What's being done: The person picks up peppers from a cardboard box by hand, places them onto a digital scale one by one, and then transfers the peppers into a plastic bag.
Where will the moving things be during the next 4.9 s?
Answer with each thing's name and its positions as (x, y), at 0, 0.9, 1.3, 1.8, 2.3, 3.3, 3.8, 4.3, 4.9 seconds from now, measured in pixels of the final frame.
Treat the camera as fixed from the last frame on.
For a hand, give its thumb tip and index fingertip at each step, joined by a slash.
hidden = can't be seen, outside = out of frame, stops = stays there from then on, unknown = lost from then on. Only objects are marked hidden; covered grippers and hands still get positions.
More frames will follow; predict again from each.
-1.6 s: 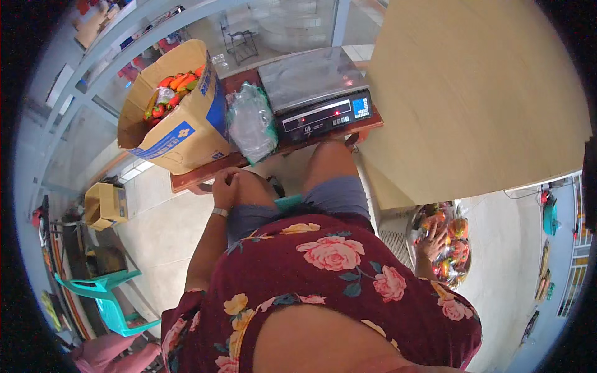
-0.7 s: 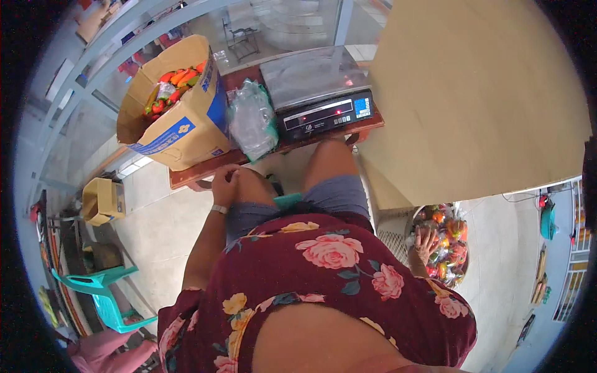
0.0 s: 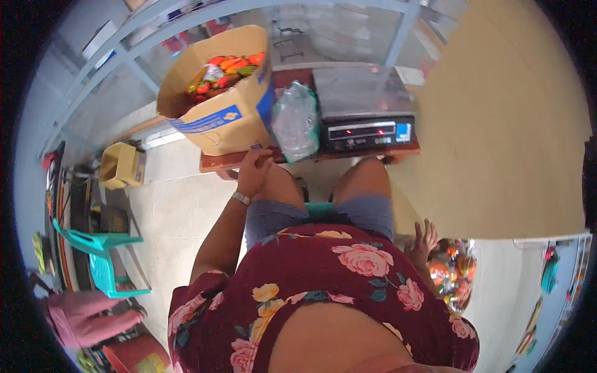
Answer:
small red pepper: hidden hidden (217, 42) (281, 59) (346, 86) stops
dark green-red pepper: hidden hidden (216, 39) (354, 82) (354, 94) stops
brownish green pepper: hidden hidden hidden hidden hidden hidden (227, 63) (316, 58) (334, 96)
left hand: (268, 160)/(268, 153) (241, 91)/(235, 85) (231, 51)/(216, 45) (355, 93)/(348, 73) (353, 106)/(341, 80) (218, 82)/(217, 78) (230, 72)/(226, 66) (305, 57)/(308, 54) (329, 93)/(321, 86)
right hand: (413, 240)/(418, 222) (359, 172)/(360, 169) (356, 172)/(356, 170) (357, 173)/(358, 170) (353, 172)/(352, 169) stops

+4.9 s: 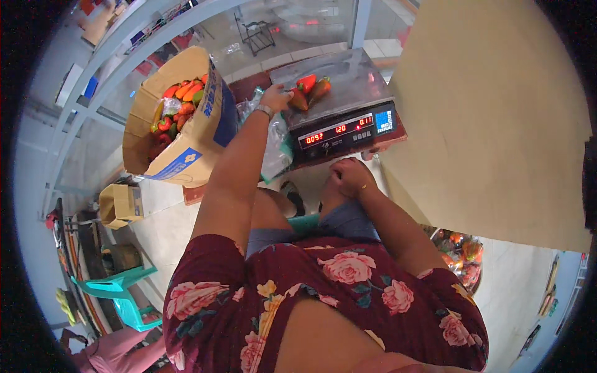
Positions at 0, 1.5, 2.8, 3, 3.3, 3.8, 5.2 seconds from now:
bright orange-red pepper: (184, 90) (176, 91) (328, 97) (331, 95) (330, 96) (330, 95) (184, 109)
left hand: (293, 93)/(285, 87) (166, 95)/(171, 92) (331, 108)/(319, 83) (334, 110)/(322, 81) (334, 108)/(320, 79) (332, 108)/(319, 83) (166, 130)/(163, 128)

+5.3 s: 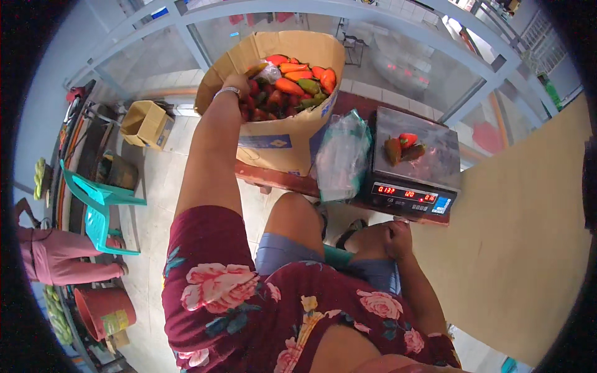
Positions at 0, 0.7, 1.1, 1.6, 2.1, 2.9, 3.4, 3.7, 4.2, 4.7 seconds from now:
plump red pepper: hidden (254, 71) (237, 58) (432, 161) (425, 164) (413, 168) (419, 171) (436, 127) (294, 88) (294, 88)
left hand: (254, 87)/(250, 84) (246, 60)/(252, 59) (250, 45)/(251, 49) (421, 174)/(425, 168) (417, 183)/(431, 170) (393, 120)/(389, 94) (413, 181)/(422, 160) (424, 136)/(429, 112) (261, 60)/(255, 54) (272, 79)/(276, 81)

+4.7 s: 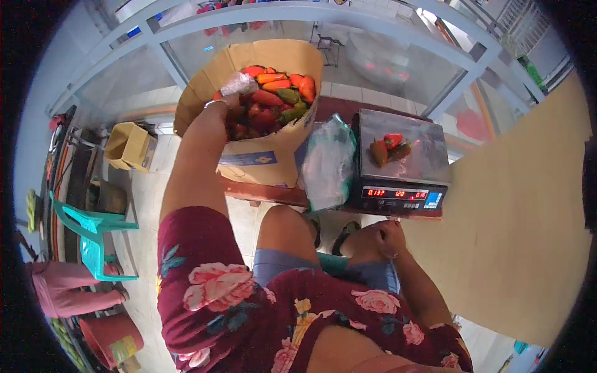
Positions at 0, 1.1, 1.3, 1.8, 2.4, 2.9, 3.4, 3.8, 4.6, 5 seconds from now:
long yellow-green pepper: hidden (406, 158) (404, 159) (403, 160) (404, 159) (305, 53) (229, 95) stops
small orange pepper: hidden hidden hidden hidden hidden (219, 104) (221, 101) (244, 78) (404, 162) (404, 163)
left hand: (247, 92)/(251, 92) (405, 166)/(402, 153) (401, 168)/(401, 151) (399, 171)/(401, 147) (400, 168)/(396, 153) (306, 69)/(288, 56) (220, 110)/(212, 104) (243, 75)/(244, 75) (402, 167)/(400, 149) (401, 174)/(402, 152)

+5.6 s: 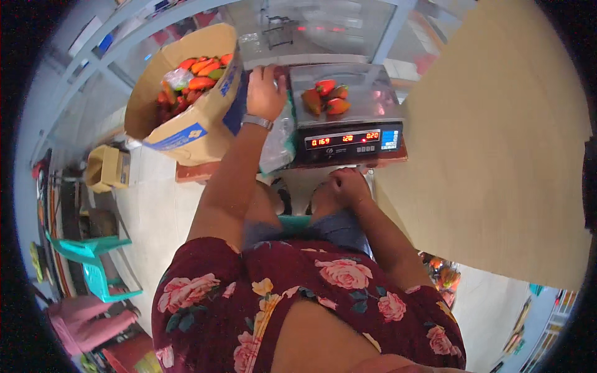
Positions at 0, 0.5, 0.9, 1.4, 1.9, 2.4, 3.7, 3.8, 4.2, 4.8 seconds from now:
clear plastic bag: (279, 138) (279, 138) (266, 128) (238, 139) (182, 182) (149, 250) (227, 255) (230, 254) (240, 252) (254, 216)
left hand: (285, 83)/(276, 69) (264, 144)/(259, 141) (276, 148)/(270, 141) (232, 107)/(230, 89) (171, 177)/(155, 133) (152, 201)/(132, 172) (247, 181)/(237, 181) (246, 182)/(239, 179) (251, 179)/(244, 176) (253, 199)/(251, 195)
right hand: (334, 183)/(334, 178) (333, 179)/(332, 174) (333, 176)/(333, 172) (331, 178)/(332, 169) (278, 113)/(237, 125) (228, 153)/(222, 139) (253, 169)/(252, 164) (256, 161)/(255, 158) (261, 159)/(266, 161) (294, 171)/(298, 169)

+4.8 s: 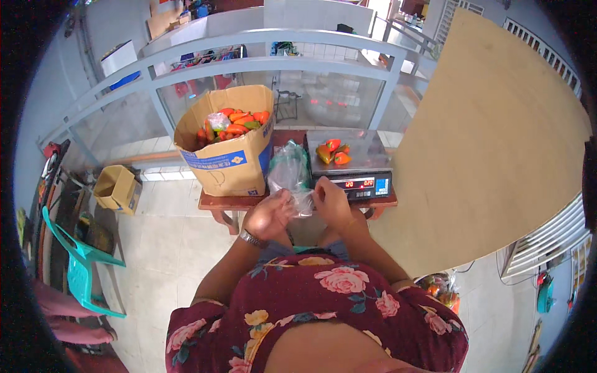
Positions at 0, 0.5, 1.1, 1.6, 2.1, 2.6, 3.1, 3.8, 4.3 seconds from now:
brownish green pepper: (324, 153) (324, 153) (324, 153) (324, 153) (317, 152) (313, 151) (301, 155) (294, 155) (291, 171)
clear plastic bag: (298, 194) (302, 204) (289, 194) (297, 172) (289, 169) (287, 175) (291, 174) (289, 175) (286, 176)
left hand: (287, 202)/(286, 200) (289, 200)/(288, 194) (275, 191)/(269, 182) (291, 186)/(293, 182) (270, 175)/(272, 167) (274, 179)/(273, 166) (287, 156)/(289, 147) (282, 143)/(282, 140) (272, 154)/(274, 151)
right hand: (316, 193)/(318, 192) (310, 201)/(313, 189) (309, 197)/(307, 194) (317, 172)/(319, 167) (323, 153)/(323, 147) (313, 155)/(315, 146) (294, 164)/(297, 155) (292, 167)/(289, 154) (297, 169)/(290, 163)

